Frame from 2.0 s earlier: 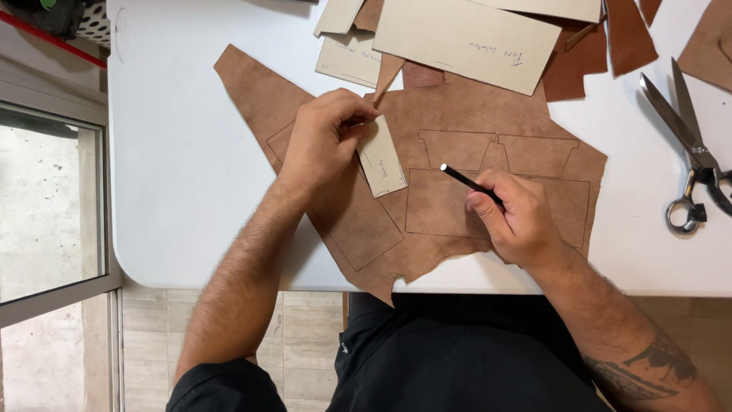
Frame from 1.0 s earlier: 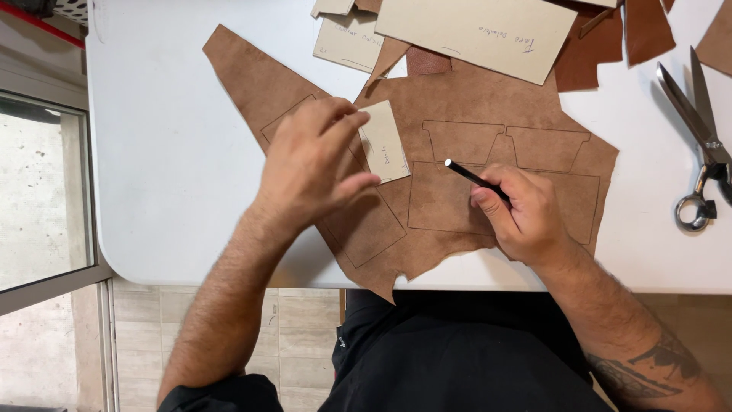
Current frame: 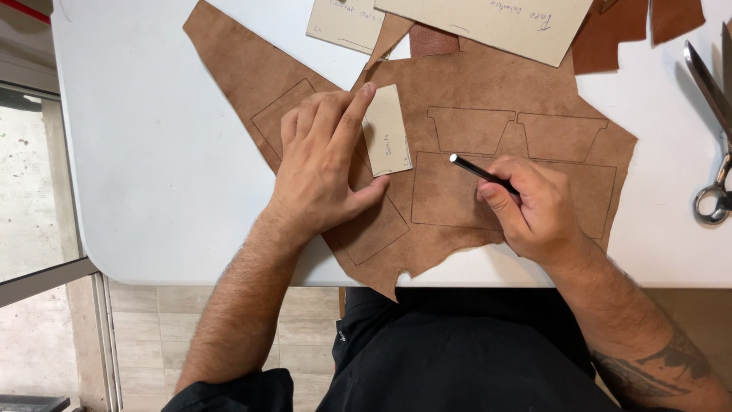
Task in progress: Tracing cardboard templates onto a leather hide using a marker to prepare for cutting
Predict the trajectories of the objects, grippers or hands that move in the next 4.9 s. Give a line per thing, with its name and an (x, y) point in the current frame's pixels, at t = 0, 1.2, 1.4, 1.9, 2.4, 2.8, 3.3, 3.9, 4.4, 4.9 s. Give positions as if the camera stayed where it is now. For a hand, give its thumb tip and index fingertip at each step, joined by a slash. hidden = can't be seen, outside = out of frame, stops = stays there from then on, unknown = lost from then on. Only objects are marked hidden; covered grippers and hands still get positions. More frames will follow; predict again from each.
black pen with white end: (489, 177) (489, 178) (488, 178) (512, 148) (464, 37) (423, 45) (414, 48) (416, 74) (420, 142) (423, 147)
left hand: (388, 182)/(368, 87) (360, 153)/(363, 100) (359, 152)/(363, 100) (369, 137)/(362, 152) (375, 138)/(371, 135) (380, 142)/(375, 131) (380, 134)/(371, 132) (385, 160)/(375, 132) (385, 160)/(372, 135) (385, 161)/(370, 137)
right hand: (485, 184)/(485, 185) (483, 183)/(484, 185) (482, 184)/(483, 186) (506, 162)/(497, 174) (434, 44)/(437, 55) (400, 49)/(411, 54) (395, 52)/(413, 63) (391, 84)/(405, 86) (394, 147)/(415, 151) (396, 156)/(414, 157)

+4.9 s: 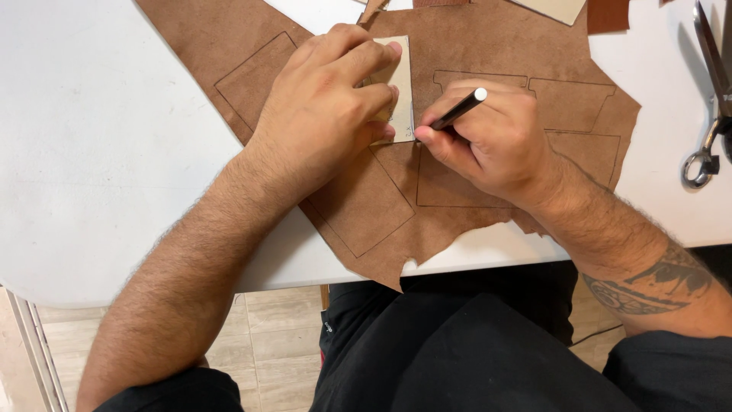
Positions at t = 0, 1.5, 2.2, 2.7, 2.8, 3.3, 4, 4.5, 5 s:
black pen with white end: (450, 117) (427, 151) (426, 150) (426, 149) (425, 148) (427, 151) (420, 144) (434, 126) outside
left hand: (387, 134)/(373, 106) (393, 125)/(378, 108) (390, 114)/(379, 107) (390, 112)/(376, 109) (390, 112)/(376, 108) (385, 111)/(377, 109) (388, 117)/(381, 110) (392, 113)/(383, 106) (395, 130)/(397, 112)
right hand: (418, 128)/(435, 129) (387, 159)/(388, 147) (385, 157)/(388, 145) (385, 157)/(388, 144) (385, 156)/(386, 143) (385, 155)/(388, 146) (380, 148)/(383, 142) (392, 123)/(398, 120) outside/(448, 20)

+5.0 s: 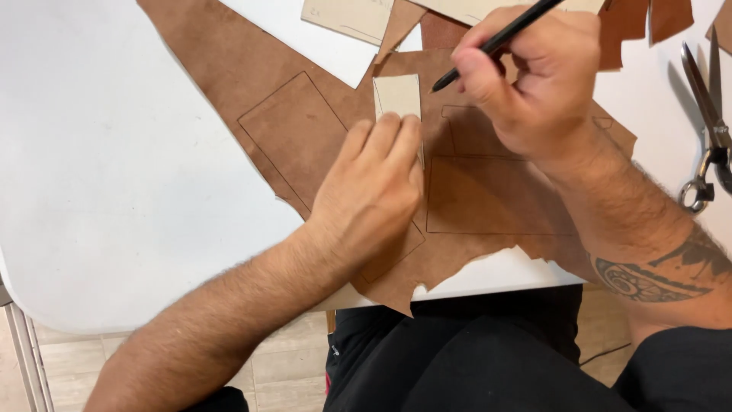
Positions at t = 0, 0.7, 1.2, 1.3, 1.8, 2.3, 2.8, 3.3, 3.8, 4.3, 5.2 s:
black pen with white end: (500, 40) (422, 46) (420, 62) (418, 83) (412, 105) (408, 65) (400, 64) (429, 60) (465, 49) (464, 55) (463, 55)
left hand: (408, 160)/(409, 143) (463, 257)/(415, 151) (466, 258)/(405, 181) (465, 258)/(406, 192) (466, 255)/(406, 208) (471, 263)/(403, 177) (471, 261)/(404, 174) (466, 264)/(406, 166) (469, 256)/(416, 157) (475, 257)/(417, 159) (473, 259)/(413, 163)
right hand: (463, 41)/(458, 62) (381, 62)/(388, 69) (377, 78)/(391, 89) (375, 99)/(388, 107) (372, 126)/(384, 130) (383, 67)/(394, 76) (386, 62)/(405, 77) (402, 60)/(420, 80) (436, 50)/(436, 69) (437, 50)/(439, 76) (425, 63)/(434, 75)

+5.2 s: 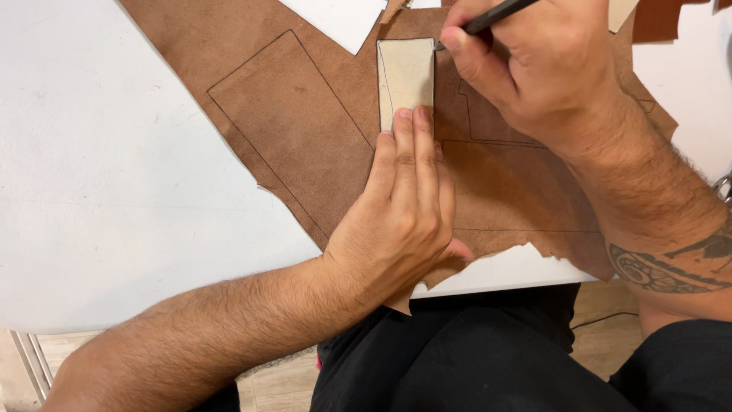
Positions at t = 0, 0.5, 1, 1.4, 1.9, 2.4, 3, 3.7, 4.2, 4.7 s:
small rectangular cardboard template: (406, 96) (406, 96) (419, 102) (406, 141) (570, 124) (617, 112) (578, 48) (563, 46) (581, 55) (570, 51)
black pen with white end: (499, 13) outside outside outside (669, 87) (704, 78) (675, 5) (638, 21) outside (682, 6)
large rectangular cardboard template: (620, 11) (620, 11) (620, 11) (620, 11) (620, 11) outside outside stops
left hand: (485, 257)/(424, 146) (428, 131)/(431, 119) (441, 176)/(430, 24) (412, 90)/(379, 89) (461, 117)/(501, 53) outside (482, 147)/(474, 106) (490, 140)/(486, 108) (504, 127)/(518, 91) (564, 44)/(558, 37)
right hand: (451, 21)/(458, 38) outside/(568, 14) outside outside (591, 102)/(623, 102) (647, 78)/(672, 95) (592, 37)/(643, 28) (566, 57)/(592, 9) (657, 9)/outside (633, 23)/(630, 15)

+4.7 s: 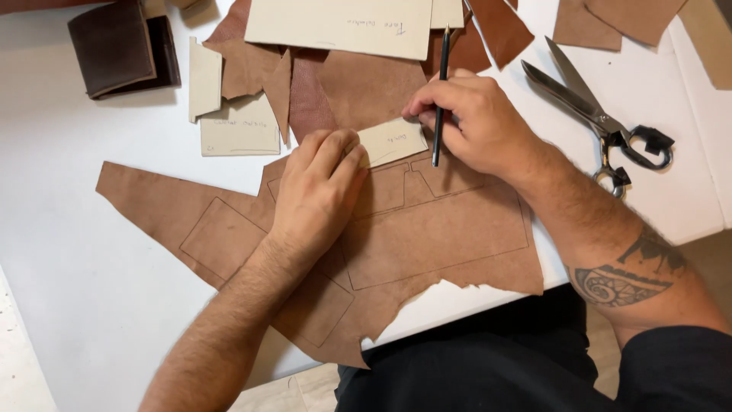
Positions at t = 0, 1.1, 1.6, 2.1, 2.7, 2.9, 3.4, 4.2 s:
black pen with white end: (441, 95) (500, 76) (487, 69) (472, 80) (463, 84) (441, 96) (404, 100) (384, 104)
left hand: (361, 150)/(357, 147) (360, 172)/(367, 153) (427, 240)/(394, 155) (442, 254)/(404, 153) (442, 253)/(406, 154) (442, 254)/(405, 155) (442, 254)/(395, 159) (441, 257)/(400, 169)
right hand: (421, 112)/(410, 113) (471, 79)/(441, 49) (452, 84)/(444, 79) (441, 88)/(439, 95) (433, 94)/(431, 103) (412, 104)/(413, 113) (378, 110)/(377, 116) (358, 117)/(357, 120)

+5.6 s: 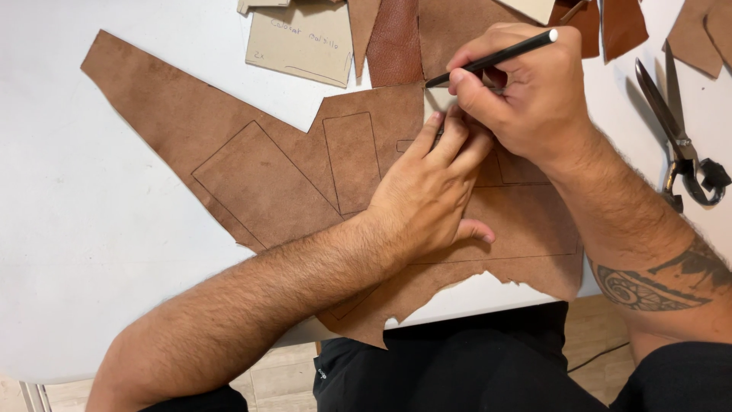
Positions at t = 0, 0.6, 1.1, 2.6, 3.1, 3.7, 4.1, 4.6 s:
black pen with white end: (492, 59) (482, 71) (482, 85) (488, 99) (652, 89) (597, 88) (598, 88) (582, 101)
left hand: (499, 244)/(480, 138) (499, 247)/(467, 176) (497, 253)/(469, 176) (498, 252)/(478, 163) (494, 232)/(481, 136) (503, 221)/(494, 119) stops
right hand: (454, 67)/(452, 74) (445, 81)/(446, 84) (444, 95)/(444, 100) (449, 103)/(452, 110) (609, 82)/(589, 90) (565, 76)/(558, 88) (565, 77)/(558, 86) (553, 90)/(553, 97)

